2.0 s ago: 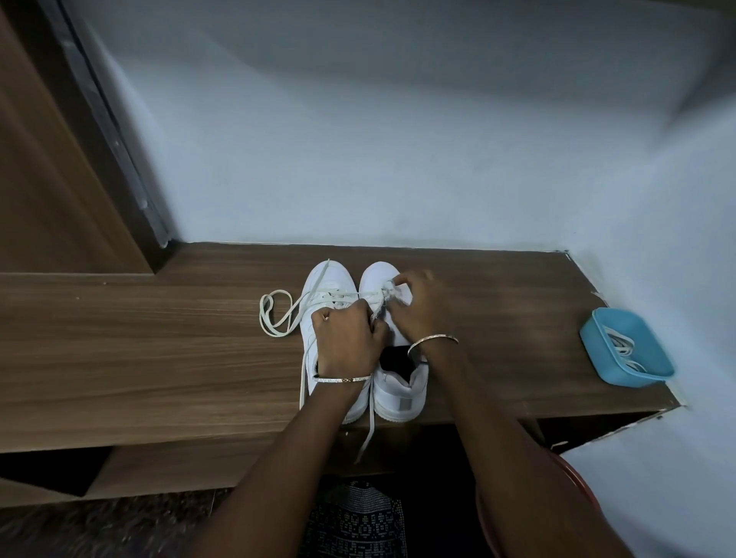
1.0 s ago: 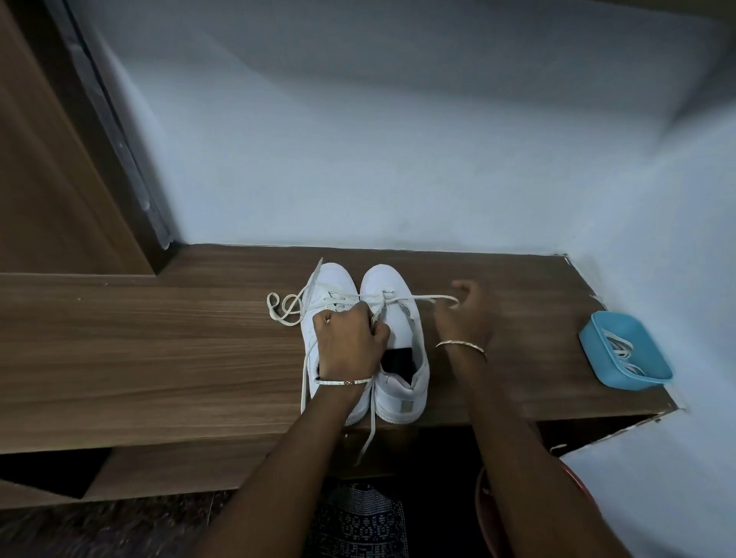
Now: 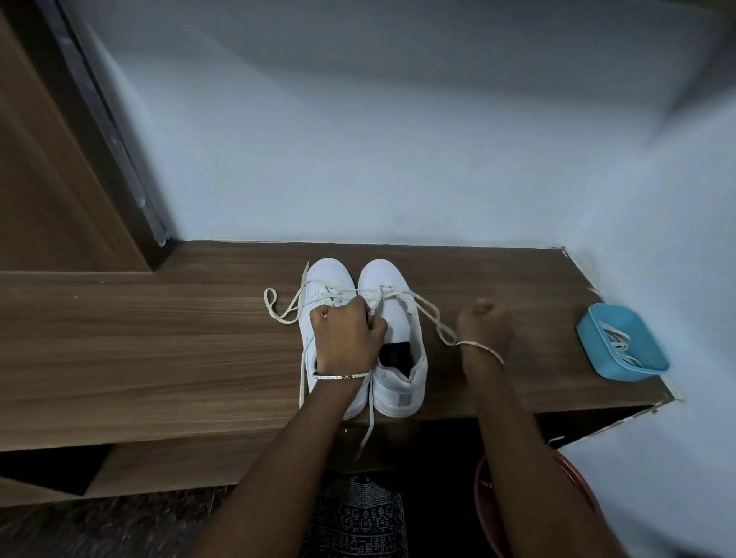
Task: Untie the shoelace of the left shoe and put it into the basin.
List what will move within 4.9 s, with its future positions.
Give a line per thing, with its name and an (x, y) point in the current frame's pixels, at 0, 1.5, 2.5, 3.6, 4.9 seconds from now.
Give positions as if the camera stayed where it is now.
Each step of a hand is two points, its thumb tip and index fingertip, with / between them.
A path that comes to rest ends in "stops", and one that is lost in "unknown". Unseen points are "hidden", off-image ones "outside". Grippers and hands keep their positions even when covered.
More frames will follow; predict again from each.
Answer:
white shoelace: (397, 293) (389, 294) (371, 289) (273, 323) (351, 233)
left hand: (374, 311)/(363, 323) (375, 293)/(367, 312) (309, 254)/(310, 255) (361, 290)/(341, 272) (316, 180)/(315, 192)
right hand: (476, 303)/(474, 308) (388, 304)/(391, 292) (407, 312)/(406, 304) (407, 312)/(406, 304) (390, 304)/(392, 290)

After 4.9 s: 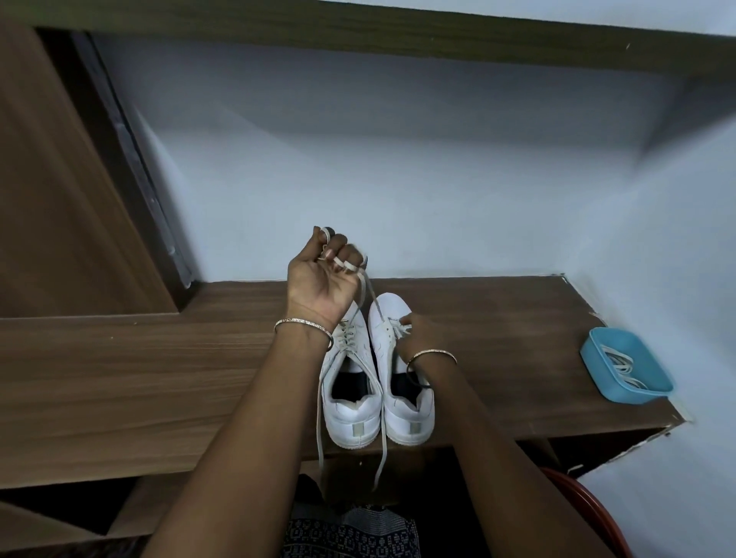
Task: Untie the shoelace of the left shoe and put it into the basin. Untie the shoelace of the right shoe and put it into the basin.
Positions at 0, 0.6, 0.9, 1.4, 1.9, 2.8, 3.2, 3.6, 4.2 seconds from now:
white shoelace: (359, 272) (351, 259) (386, 290) (484, 339) (574, 429) (578, 515) outside outside hidden
left hand: (328, 228)/(327, 240) (299, 197)/(304, 208) (359, 241)/(359, 261) (499, 314)/(498, 365) (599, 383)/(609, 402) (593, 512)/(583, 498) (560, 485)/(572, 494) (479, 425)/(491, 429) (323, 361)/(334, 356)
right hand: (397, 334)/(399, 321) (367, 302)/(353, 323) (450, 251)/(443, 273) (550, 264)/(560, 276) (591, 386)/(580, 425) (624, 484)/(612, 490) (617, 488)/(610, 491) (500, 405)/(494, 409) (384, 355)/(375, 353)

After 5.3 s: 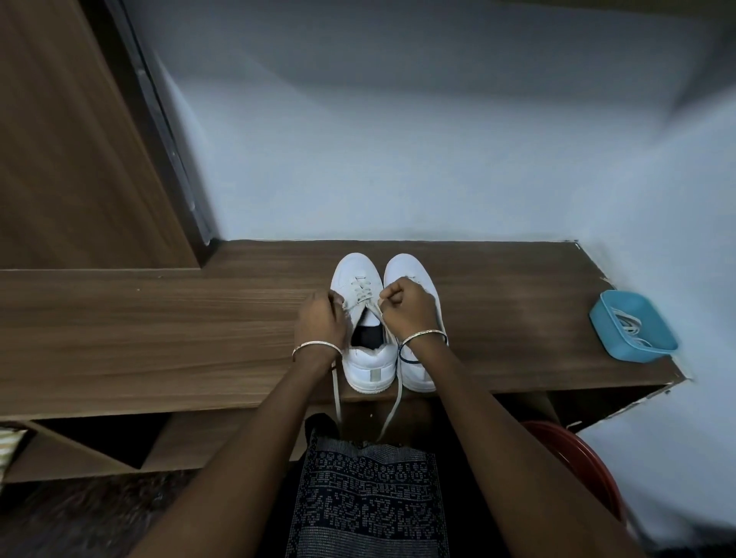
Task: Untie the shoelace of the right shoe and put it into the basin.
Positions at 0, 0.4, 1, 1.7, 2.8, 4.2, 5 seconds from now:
left hand: (334, 299)/(336, 302) (357, 298)/(360, 300) (311, 288)/(317, 289) (271, 312)/(274, 325) (363, 303)/(363, 294) (360, 302)/(365, 297) (291, 314)/(291, 317)
right hand: (389, 302)/(385, 299) (374, 299)/(376, 305) (374, 304)/(369, 289) (446, 270)/(447, 270) (383, 307)/(387, 308) stops

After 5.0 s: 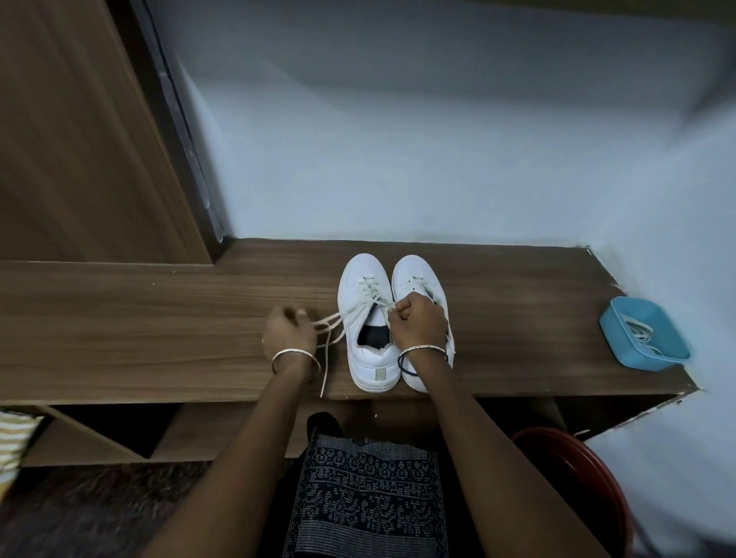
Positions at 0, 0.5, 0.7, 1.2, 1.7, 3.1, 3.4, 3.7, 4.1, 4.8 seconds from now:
white shoelace: (360, 304) (384, 303) (368, 297) (363, 297) (370, 298) (371, 298) (367, 299) (371, 296) (374, 297) (381, 301)
left hand: (299, 311)/(299, 314) (371, 301)/(371, 302) (343, 293)/(344, 290) (334, 298)/(331, 289) (364, 307)/(354, 310) (363, 309)/(353, 318) stops
right hand: (394, 309)/(395, 311) (395, 308)/(396, 310) (394, 309)/(396, 312) (394, 309)/(395, 311) (381, 308)/(376, 291) (422, 286)/(418, 279) (374, 309)/(369, 301) (390, 286)/(383, 289) (404, 291)/(399, 273) (454, 285)/(451, 275)

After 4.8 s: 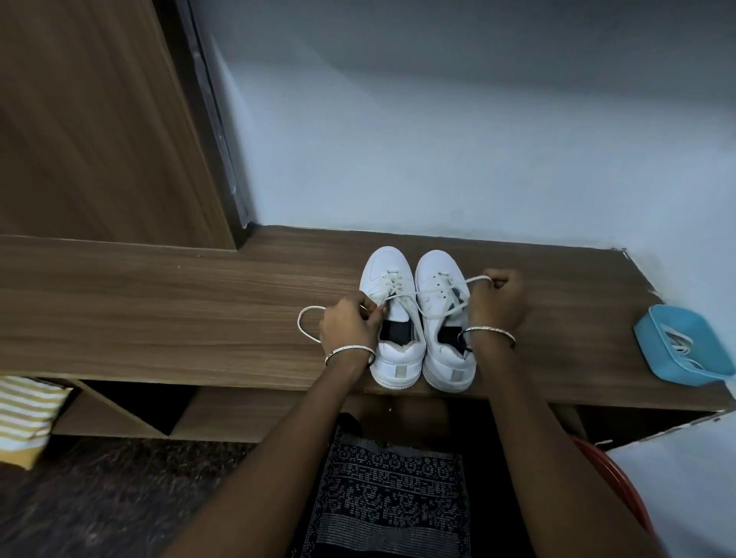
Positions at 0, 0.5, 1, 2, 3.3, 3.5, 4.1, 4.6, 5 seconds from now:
right hand: (483, 284)/(480, 273) (399, 295)/(396, 298) (476, 289)/(480, 284) (399, 298)/(391, 293) (421, 293)/(420, 308) (415, 287)/(413, 282) (451, 280)/(444, 283) (390, 300)/(392, 296) (462, 286)/(454, 283)

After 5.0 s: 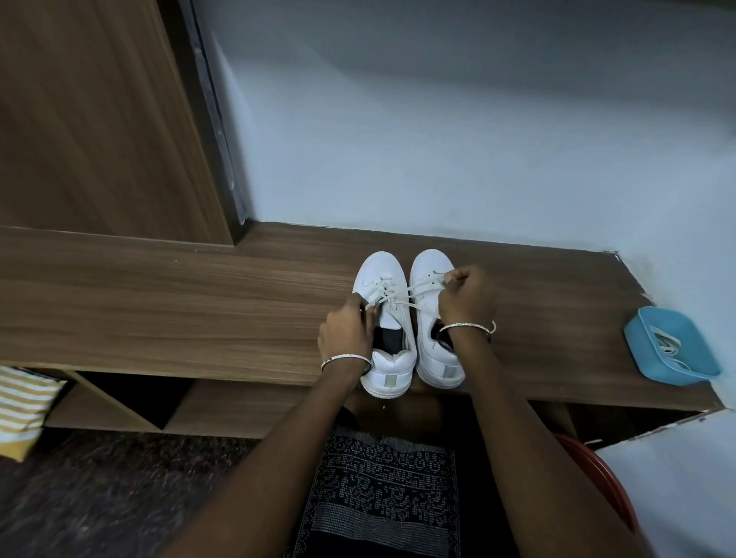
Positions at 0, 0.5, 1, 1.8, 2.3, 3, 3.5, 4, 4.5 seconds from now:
left hand: (371, 305)/(361, 310) (373, 305)/(360, 309) (373, 304)/(361, 310) (372, 305)/(361, 310) (380, 299)/(384, 290) (363, 284)/(361, 282) (374, 287)/(378, 292) (367, 276)/(367, 276) (368, 287)/(372, 287)
right hand: (456, 285)/(448, 281) (385, 302)/(383, 293) (460, 279)/(457, 284) (448, 287)/(438, 283) (393, 324)/(401, 314) (415, 310)/(420, 297) stops

